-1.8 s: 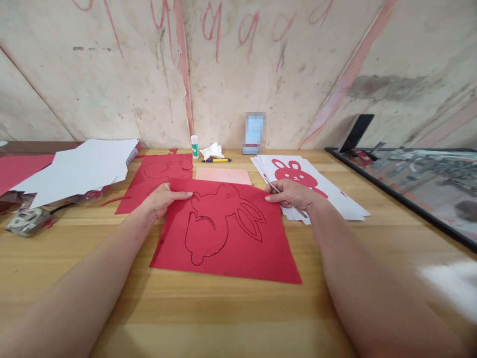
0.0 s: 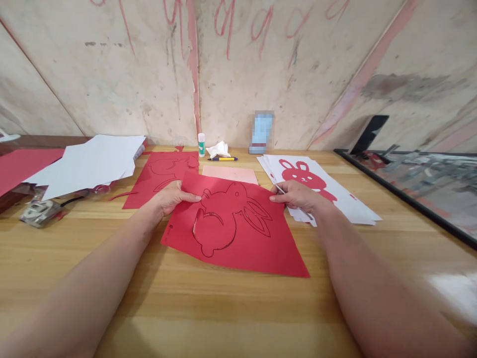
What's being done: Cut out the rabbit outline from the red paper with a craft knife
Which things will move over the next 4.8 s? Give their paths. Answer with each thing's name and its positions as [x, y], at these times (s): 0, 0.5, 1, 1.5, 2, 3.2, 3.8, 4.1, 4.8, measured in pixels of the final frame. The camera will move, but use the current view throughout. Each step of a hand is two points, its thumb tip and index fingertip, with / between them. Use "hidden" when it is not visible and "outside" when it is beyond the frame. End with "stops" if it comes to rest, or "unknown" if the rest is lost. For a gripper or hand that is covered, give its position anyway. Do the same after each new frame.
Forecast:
red paper sheet with rabbit outline: [230, 221] [230, 221] [231, 222] [231, 220] [231, 209] [227, 213] [211, 212] [206, 222] [207, 226]
silver craft knife: hidden [291, 197] [293, 198] [294, 198] [297, 196] [278, 198] [266, 206] [266, 208] [274, 209]
left hand: [204, 200]/[204, 191] [204, 199]/[203, 191] [202, 193]/[200, 187] [202, 195]/[202, 188] [201, 197]/[202, 189] [195, 192]/[194, 188] [188, 184]/[186, 175] [192, 188]/[190, 179] [191, 188]/[192, 176]

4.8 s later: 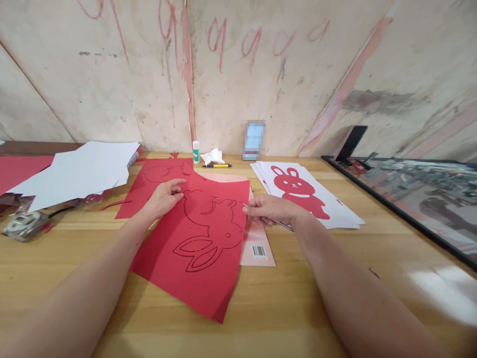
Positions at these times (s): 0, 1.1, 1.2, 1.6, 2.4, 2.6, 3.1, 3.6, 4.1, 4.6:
silver craft knife: [267, 217] [239, 201] [240, 200] [242, 202] stops
left hand: [186, 196]/[187, 183] [218, 226]/[222, 213] [218, 225]/[222, 212] [218, 226]/[223, 211] [218, 226]/[219, 212] stops
right hand: [242, 213]/[254, 220] [222, 197]/[221, 202] [224, 197]/[221, 202] [227, 202]/[223, 206] stops

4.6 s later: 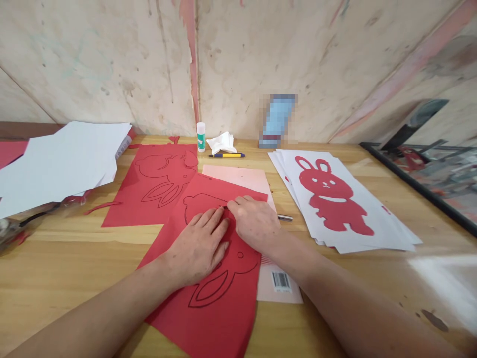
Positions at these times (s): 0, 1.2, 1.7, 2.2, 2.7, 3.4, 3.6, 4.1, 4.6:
silver craft knife: [257, 213] [258, 213] [259, 213] [261, 213] [262, 213] [262, 210] [262, 207] [258, 197] [256, 195]

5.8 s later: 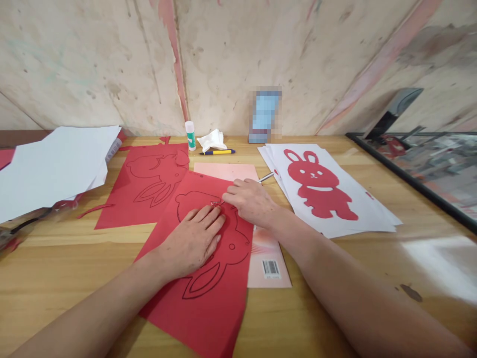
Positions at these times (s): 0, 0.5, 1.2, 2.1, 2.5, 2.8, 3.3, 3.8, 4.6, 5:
silver craft knife: [247, 189] [250, 188] [253, 189] [258, 195] [258, 197] [259, 198] [261, 199] [262, 198] [266, 199] [269, 203]
left hand: [219, 235]/[226, 218] [219, 235]/[226, 218] [219, 235]/[226, 217] [229, 243]/[230, 218] [234, 241]/[231, 214] stops
right hand: [235, 199]/[228, 204] [238, 199]/[229, 203] [242, 199]/[234, 202] [237, 201]/[233, 204] [237, 202]/[233, 204] [238, 202]/[233, 204] [239, 202]/[234, 204] [240, 202]/[236, 204] [243, 203]/[239, 205] [245, 204]/[242, 206]

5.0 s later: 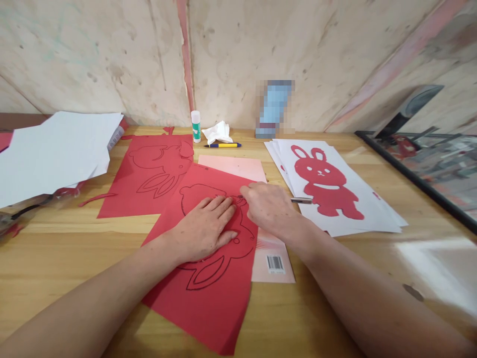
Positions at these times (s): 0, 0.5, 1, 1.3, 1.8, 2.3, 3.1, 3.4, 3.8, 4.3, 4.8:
silver craft knife: [275, 198] [276, 203] [277, 204] [278, 204] [279, 205] [280, 204] [268, 188] [268, 184] [264, 183] stops
left hand: [239, 234]/[236, 208] [237, 233]/[240, 208] [238, 233]/[239, 209] [238, 233]/[238, 209] [238, 233]/[239, 209] [237, 232]/[239, 209] [234, 231]/[240, 219] [234, 233]/[238, 222] [234, 236]/[240, 225] [236, 241]/[241, 229] [238, 245]/[242, 233]
right hand: [251, 198]/[247, 201] [251, 199]/[246, 202] [251, 200]/[248, 202] [253, 201]/[248, 202] [252, 202]/[249, 203] [256, 202]/[250, 203] [247, 190]/[248, 182] [246, 189]/[249, 177] [241, 191]/[242, 178] [243, 188]/[247, 183] [239, 186]/[245, 183]

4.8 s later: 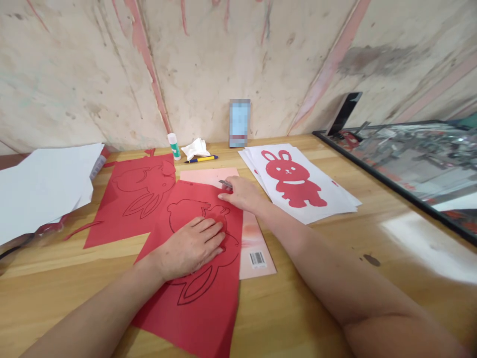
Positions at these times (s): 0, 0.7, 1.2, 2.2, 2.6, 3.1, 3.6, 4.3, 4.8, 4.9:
red paper sheet with rabbit outline: [198, 253] [198, 251] [199, 233] [187, 224] stops
silver craft knife: [238, 189] [236, 190] [250, 181] [248, 205] [252, 216] [253, 221] [255, 222] stops
left hand: [222, 249]/[226, 237] [225, 253]/[229, 242] [220, 257]/[224, 232] [225, 261]/[227, 239] stops
right hand: [220, 195]/[225, 191] [221, 191]/[223, 191] [239, 177]/[238, 178] [228, 201]/[237, 208] [231, 217]/[231, 222] [236, 222]/[234, 227] [235, 222]/[234, 228] stops

